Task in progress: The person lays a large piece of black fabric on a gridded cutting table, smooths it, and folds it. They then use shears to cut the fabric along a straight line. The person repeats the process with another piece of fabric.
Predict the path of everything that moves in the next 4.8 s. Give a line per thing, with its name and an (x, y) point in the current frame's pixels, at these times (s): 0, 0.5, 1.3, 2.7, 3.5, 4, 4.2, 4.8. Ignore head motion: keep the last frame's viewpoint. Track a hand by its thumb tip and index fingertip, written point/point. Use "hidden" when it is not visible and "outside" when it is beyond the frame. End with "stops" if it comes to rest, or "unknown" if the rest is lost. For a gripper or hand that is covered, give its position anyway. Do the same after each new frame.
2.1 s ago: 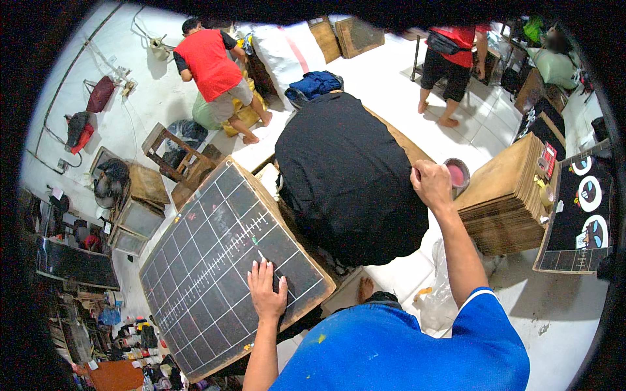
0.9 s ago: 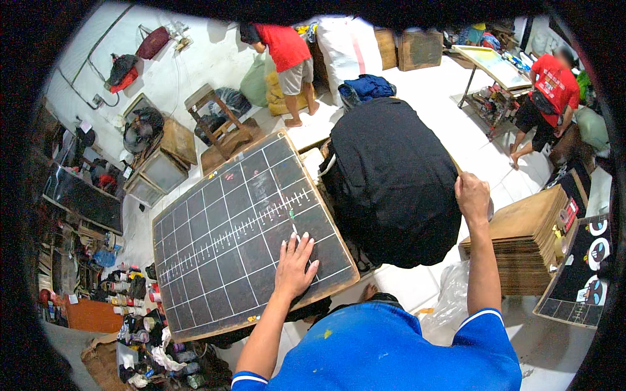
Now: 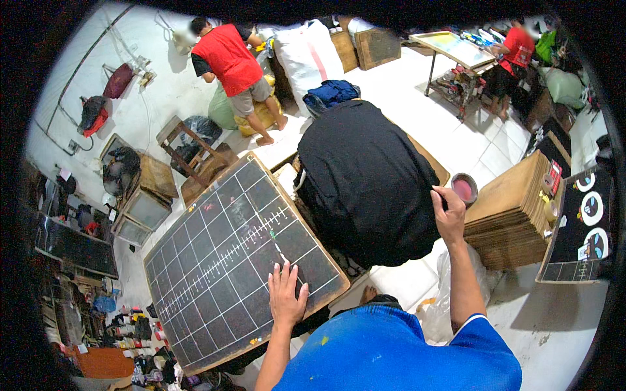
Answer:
black fabric piece: (370, 178) (373, 183) (371, 171) (356, 161) (197, 279) (143, 263) (162, 224) (141, 259)
left hand: (305, 286)/(295, 267) (307, 285)/(299, 268) (417, 219)/(417, 226) (369, 172)/(380, 167) (181, 336)/(168, 329) (94, 304)/(91, 293) (98, 247)/(88, 234) (98, 295)/(93, 285)
right hand: (434, 192)/(436, 186) (438, 221)/(439, 225) (424, 223)/(426, 233) (375, 214)/(380, 188) (248, 310)/(221, 305) (120, 205)/(113, 193) (130, 136)/(131, 134) (127, 214)/(132, 196)

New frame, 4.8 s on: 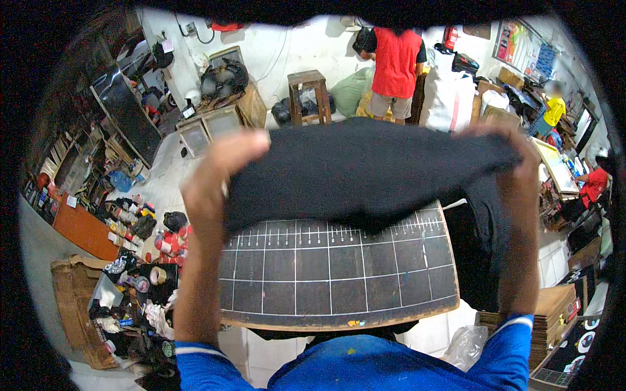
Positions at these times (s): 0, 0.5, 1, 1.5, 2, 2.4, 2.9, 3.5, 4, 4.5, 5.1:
black fabric piece: (357, 174) (344, 263) (337, 316) (338, 256) (338, 242) (337, 237) (336, 238) (338, 226) stops
left hand: (247, 163)/(256, 143) (280, 347)/(299, 336) outside (257, 221)/(259, 218) (293, 163)/(290, 175) (295, 155)/(291, 168) (296, 153)/(291, 167) (276, 208)/(273, 208) (296, 278)/(290, 287) (297, 273)/(287, 261) (290, 272)/(297, 267)
right hand: (475, 143)/(473, 133) (421, 324)/(410, 320) outside (412, 218)/(407, 220) (370, 170)/(369, 175) (367, 162)/(368, 167) (365, 161)/(365, 166) (403, 237)/(407, 240) (398, 273)/(407, 277) (394, 270)/(399, 262) (399, 274)/(395, 265)

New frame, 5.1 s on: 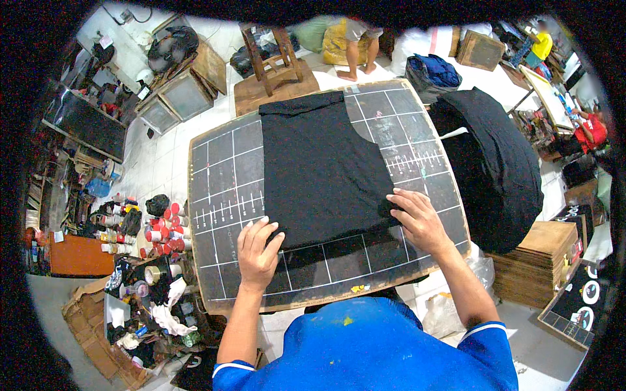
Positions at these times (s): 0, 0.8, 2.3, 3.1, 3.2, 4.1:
black fabric piece: (323, 174) (320, 217) (326, 218) (326, 221) (325, 220) (323, 200)
left hand: (275, 244)/(280, 236) (292, 300)/(302, 287) (312, 295)/(320, 281) (351, 291)/(360, 273) (362, 284)/(368, 267) (278, 232)/(279, 234)
right hand: (401, 223)/(395, 214) (353, 263)/(362, 225) (345, 306)/(343, 270) (394, 279)/(389, 268) (396, 278)/(390, 267) (382, 214)/(384, 218)

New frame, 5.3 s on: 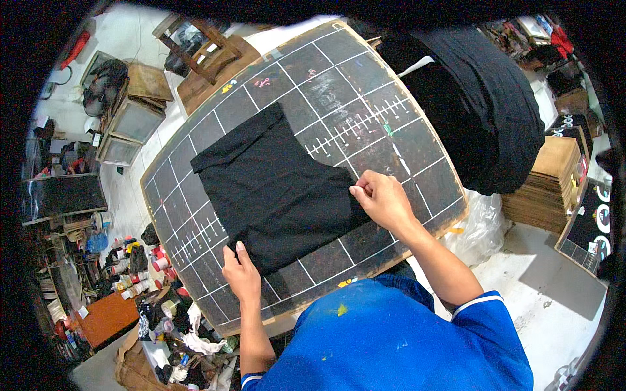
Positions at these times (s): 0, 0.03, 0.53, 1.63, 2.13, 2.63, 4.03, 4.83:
black-handled shears: hidden hidden hidden hidden hidden hidden (471, 258) (398, 251)
left hand: (238, 242)/(239, 254) (238, 241)/(239, 255) (240, 244)/(220, 237) (350, 205)/(343, 172) (345, 209)/(332, 171) (338, 203)/(320, 171) (348, 203)/(338, 170) unknown
right hand: (354, 190)/(362, 190) (354, 191)/(362, 190) (368, 204)/(374, 194) (453, 216)/(461, 199) (441, 205)/(441, 192) (423, 185)/(419, 176) (466, 285)/(471, 288) (396, 273)/(406, 283)

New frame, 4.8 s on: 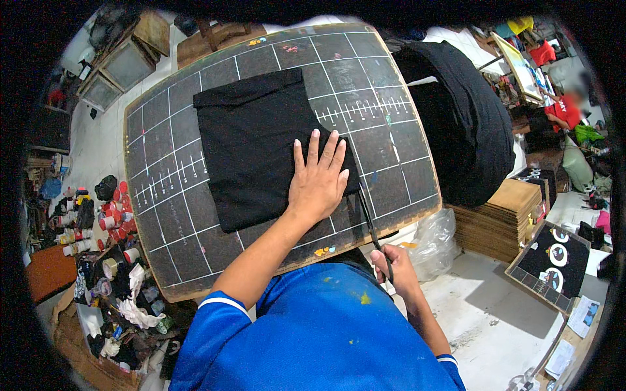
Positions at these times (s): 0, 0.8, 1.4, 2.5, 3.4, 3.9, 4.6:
right hand: (369, 252)/(376, 266) (364, 244)/(372, 258) (362, 245)/(372, 258) (364, 244)/(378, 264) stops

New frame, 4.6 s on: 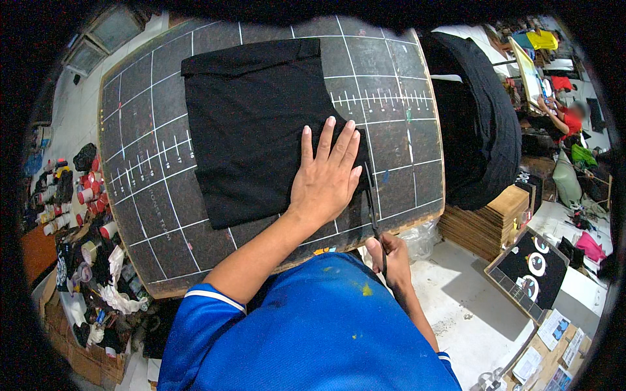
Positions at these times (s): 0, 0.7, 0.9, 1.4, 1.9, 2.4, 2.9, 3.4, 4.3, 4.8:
left hand: (359, 171)/(356, 134) (355, 199)/(354, 151) (357, 196)/(354, 153) stops

